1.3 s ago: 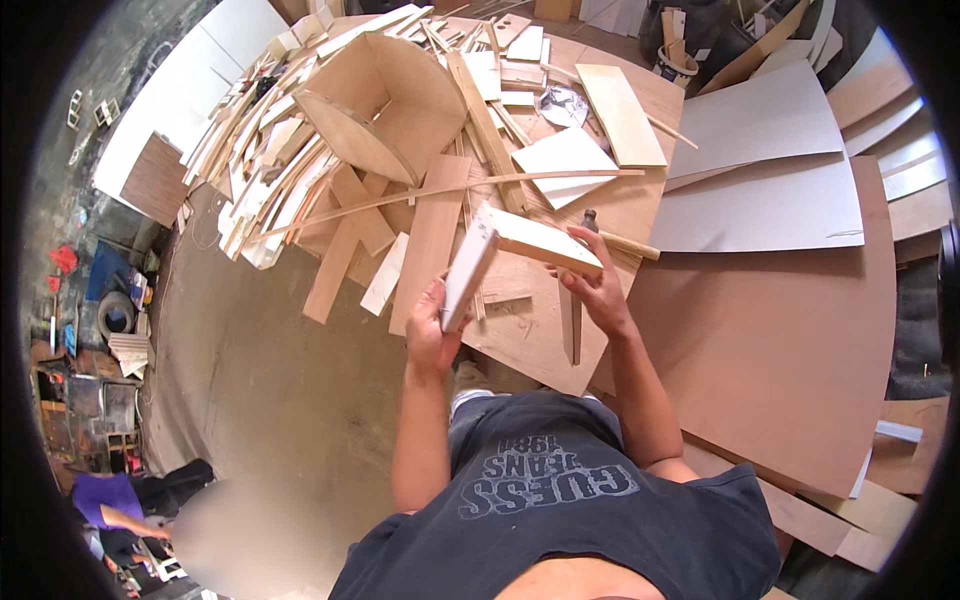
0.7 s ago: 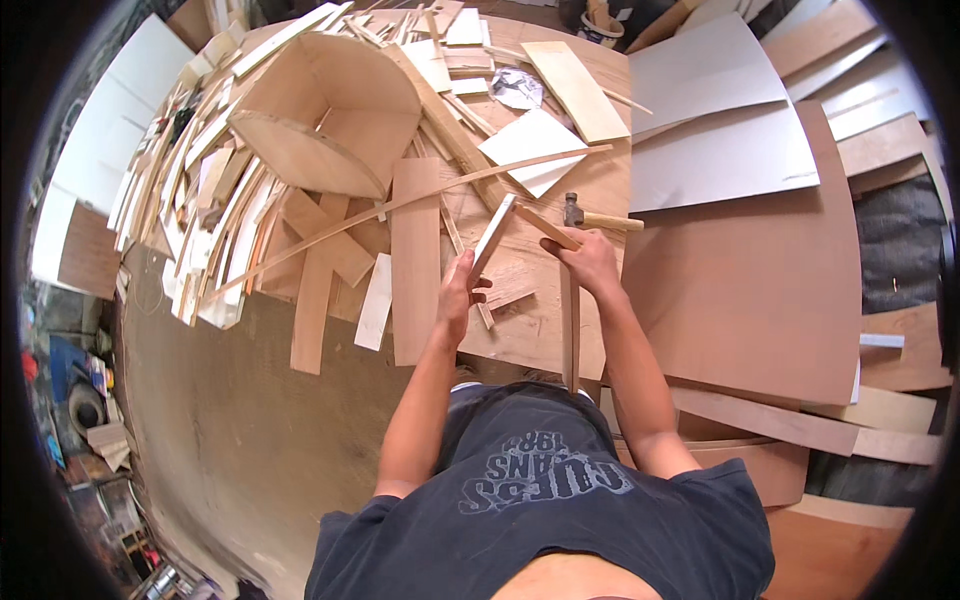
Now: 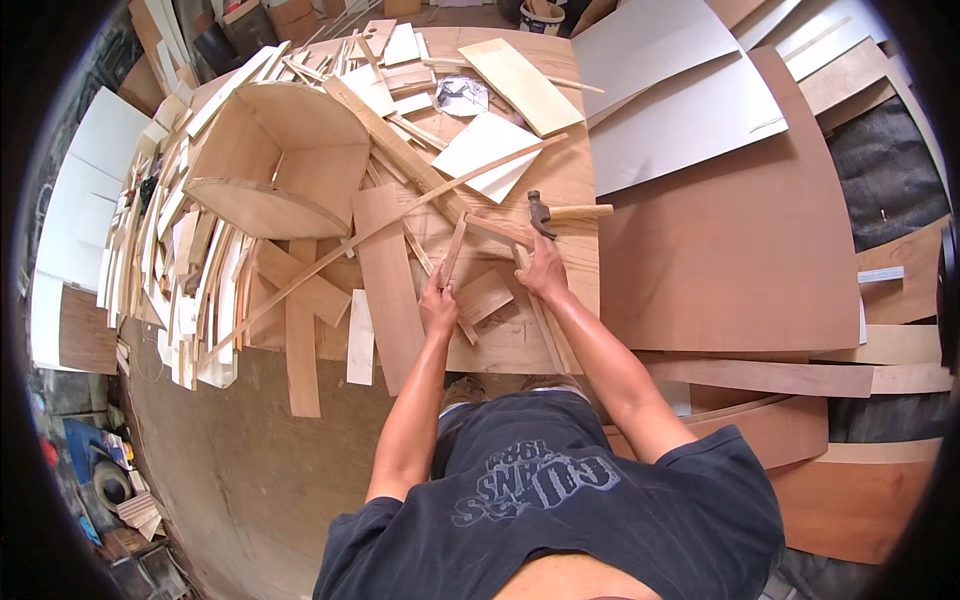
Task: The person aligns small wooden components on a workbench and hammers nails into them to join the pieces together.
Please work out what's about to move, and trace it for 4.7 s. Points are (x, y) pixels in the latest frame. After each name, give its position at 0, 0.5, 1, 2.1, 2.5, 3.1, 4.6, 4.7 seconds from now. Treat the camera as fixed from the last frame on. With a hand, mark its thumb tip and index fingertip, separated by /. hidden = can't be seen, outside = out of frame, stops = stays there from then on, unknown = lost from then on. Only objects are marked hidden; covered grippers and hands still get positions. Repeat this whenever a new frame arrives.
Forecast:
short white-faced wooden plank: hidden hidden hidden (471, 467) (471, 467) (463, 456) (521, 362) (520, 357)
left hand: (451, 286)/(438, 262) (454, 287)/(434, 263) (501, 399)/(494, 378) (468, 535)/(466, 525) (458, 483)/(460, 478) (472, 466)/(480, 462) (440, 331)/(440, 322) (431, 320)/(430, 312)
right hand: (520, 266)/(531, 229) (520, 274)/(542, 231) (562, 375)/(574, 343) (512, 515)/(516, 497) (488, 472)/(495, 464) (474, 457)/(481, 451) (527, 357)/(531, 335) (527, 354)/(532, 332)

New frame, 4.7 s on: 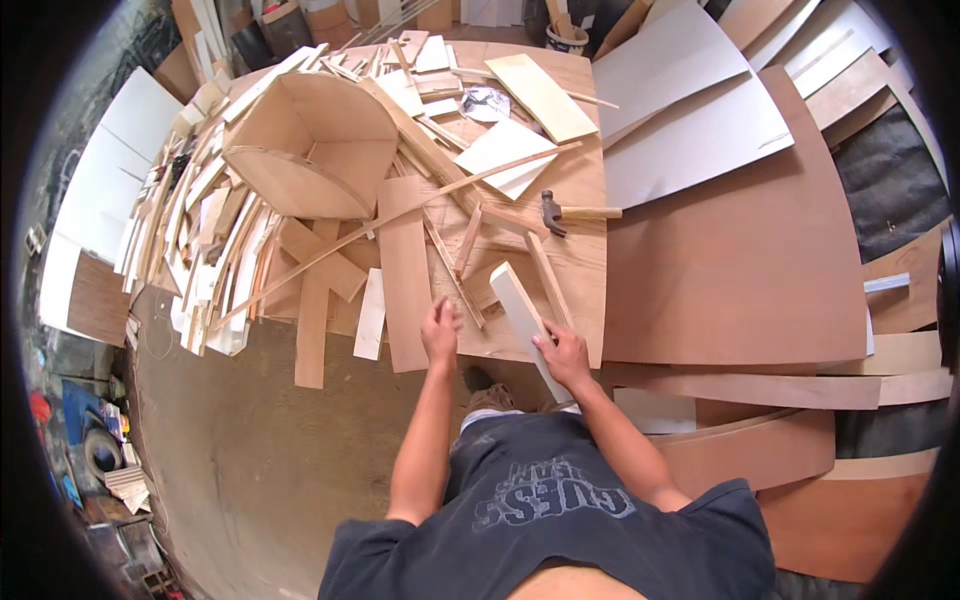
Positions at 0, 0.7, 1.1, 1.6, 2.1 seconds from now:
joined three-piece wooden frame: (509, 219) (524, 223) (539, 224) (547, 197) (498, 249)
short white-faced wooden plank: (526, 327) (540, 306) (567, 310) (598, 303) (580, 341)
left hand: (447, 303)/(447, 297) (486, 268)/(479, 279) (521, 284)/(519, 290) (530, 284)/(525, 278) (509, 343)/(490, 334)
right hand: (535, 340)/(541, 322) (549, 329)/(554, 314) (567, 339)/(573, 325) (584, 329)/(583, 310) (574, 344)/(565, 324)

